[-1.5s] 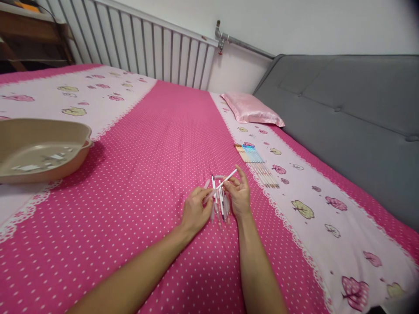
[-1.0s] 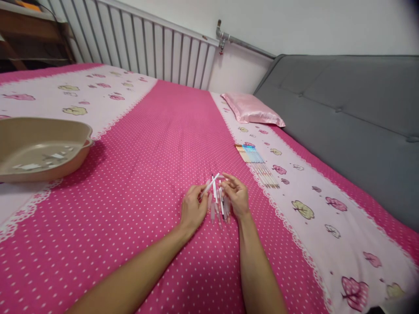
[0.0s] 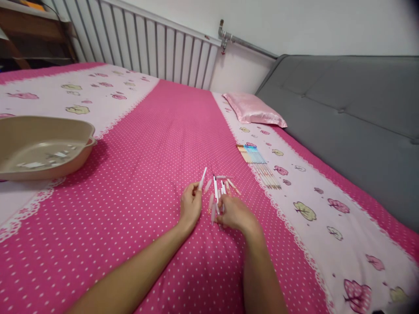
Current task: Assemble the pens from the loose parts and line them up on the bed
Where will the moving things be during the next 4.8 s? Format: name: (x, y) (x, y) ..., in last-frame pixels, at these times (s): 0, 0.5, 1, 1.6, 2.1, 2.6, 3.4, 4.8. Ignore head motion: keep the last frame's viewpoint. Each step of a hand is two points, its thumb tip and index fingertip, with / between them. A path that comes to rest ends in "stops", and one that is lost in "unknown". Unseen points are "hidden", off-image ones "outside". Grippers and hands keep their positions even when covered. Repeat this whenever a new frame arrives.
translucent pink pen front barrel: (201, 184) (209, 187) (214, 197) (214, 197) (214, 196) (215, 196) (215, 196) (220, 194)
white pen refill: (204, 174) (215, 178) (225, 187) (225, 188) (224, 187) hidden hidden hidden
translucent pink pen rear barrel: hidden (243, 177) (246, 177) (243, 177) (238, 177) (233, 179) (233, 180) (235, 182)
left hand: (200, 188)/(204, 185) (208, 192)/(211, 189) (213, 200)/(218, 195) (213, 201)/(219, 196) (213, 201)/(219, 195) (214, 200)/(219, 196) stops
right hand: (221, 220)/(221, 211) (239, 181)/(247, 169) (241, 179)/(256, 167) (237, 181)/(253, 167) (233, 183)/(247, 167) (228, 186)/(240, 168) (225, 188)/(230, 173) (225, 190)/(225, 176)

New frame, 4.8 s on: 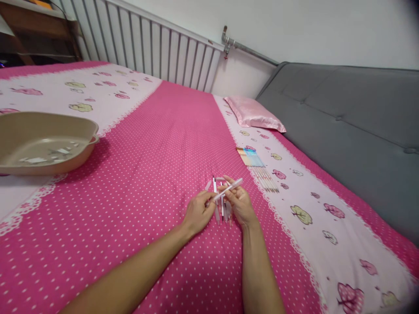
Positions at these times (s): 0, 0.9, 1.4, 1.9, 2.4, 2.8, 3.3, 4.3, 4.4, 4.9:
translucent pink pen rear barrel: (235, 184) (237, 185) (236, 184) (237, 185) (240, 188) (239, 187) (238, 188) (239, 189) (240, 191) (236, 187)
right hand: (225, 191)/(225, 177) (225, 191)/(228, 189) (233, 188)/(234, 175) (231, 189)/(232, 183) (232, 189)/(235, 189) (234, 190)/(236, 175) (232, 191)/(235, 180) (235, 189)/(232, 181) (238, 188)/(235, 177) (237, 188)/(240, 174)

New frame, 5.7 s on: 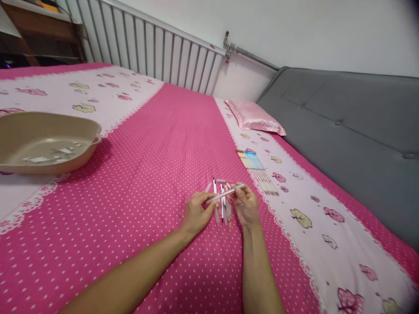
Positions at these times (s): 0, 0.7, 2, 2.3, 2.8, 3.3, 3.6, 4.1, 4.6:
translucent pink pen front barrel: (214, 199) (225, 201) (220, 198) (220, 201) stops
translucent pink pen rear barrel: (236, 188) (240, 190) (234, 187) (236, 187) (233, 184) (233, 185) (233, 185) (230, 182) (229, 186)
left hand: (216, 202)/(218, 198) (223, 205)/(224, 213) (218, 200)/(220, 206) (217, 198)/(224, 211) (225, 206)/(223, 211) (224, 204)/(225, 218) (226, 208)/(223, 213) (225, 205)/(225, 214) (227, 212)/(218, 213)
right hand: (236, 188)/(238, 184) (235, 191)/(235, 187) (229, 191)/(227, 186) (232, 191)/(230, 182) (224, 195)/(225, 188) (227, 196)/(223, 189) (224, 198)/(224, 193) (227, 195)/(222, 183) (222, 201)/(221, 191)

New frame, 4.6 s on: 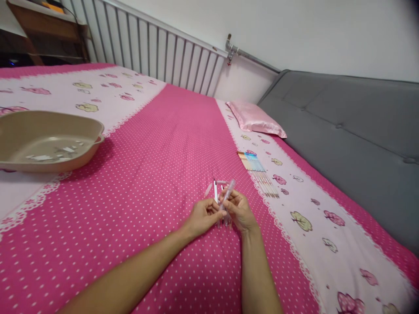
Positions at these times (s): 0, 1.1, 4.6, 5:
translucent pink pen front barrel: (223, 203) (224, 202) hidden (263, 179)
translucent pink pen rear barrel: (230, 188) (232, 187) hidden (268, 179)
left hand: (228, 213)/(219, 214) (227, 211)/(226, 213) (171, 146)/(180, 154) (205, 173)/(205, 175)
right hand: (223, 202)/(222, 192) (224, 200)/(223, 192) (265, 191)/(267, 191) (238, 180)/(238, 176)

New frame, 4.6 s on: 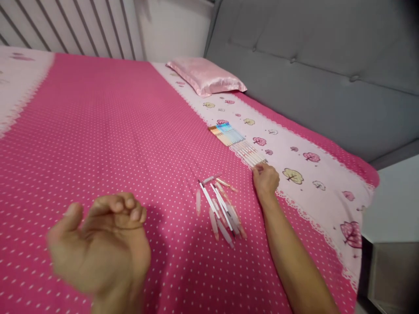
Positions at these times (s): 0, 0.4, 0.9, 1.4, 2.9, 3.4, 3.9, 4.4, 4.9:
translucent pink pen front barrel: (198, 202) (198, 202) (193, 202) (185, 195) (183, 196) (187, 195) (191, 195) (192, 195) (197, 198)
white pen refill: (209, 200) (209, 200) (209, 200) (209, 200) (222, 169) (221, 176) (220, 176) (218, 177) (215, 180)
left hand: (91, 201)/(119, 208) (185, 193)/(185, 191) (196, 211)/(203, 201) (189, 204)/(186, 196) (186, 198)/(185, 189) unknown
right hand: (256, 169)/(257, 167) (226, 173)/(223, 165) (211, 180)/(205, 177) (209, 184)/(207, 183) (230, 170)/(228, 167) (230, 170)/(226, 168) (227, 170)/(225, 167) (223, 172)/(222, 167) (220, 173)/(223, 157)

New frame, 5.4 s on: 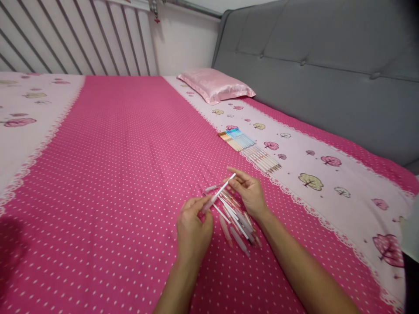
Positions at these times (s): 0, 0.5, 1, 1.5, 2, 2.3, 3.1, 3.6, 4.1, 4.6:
translucent pink pen front barrel: (210, 202) (207, 202) (201, 197) (202, 197) (214, 203) (217, 205) stops
white pen refill: (223, 187) (214, 187) (201, 181) (202, 181) (221, 190) (224, 192) hidden hidden hidden hidden
translucent pink pen rear barrel: (210, 188) (210, 188) (210, 189) (220, 181) (242, 168) (240, 169) (230, 176) stops
left hand: (208, 210)/(214, 195) (208, 206)/(209, 194) (204, 203)/(202, 192) (205, 203)/(204, 192) (215, 212)/(216, 200) (218, 214)/(221, 203) (220, 212)/(222, 202) stops
right hand: (229, 180)/(228, 167) (231, 178)/(225, 165) (217, 192)/(211, 185) (223, 183)/(218, 180) (239, 171)/(240, 169) (237, 172)/(239, 170) (225, 184)/(225, 175) (224, 187)/(223, 175) (224, 187)/(221, 176) (223, 188)/(218, 177)

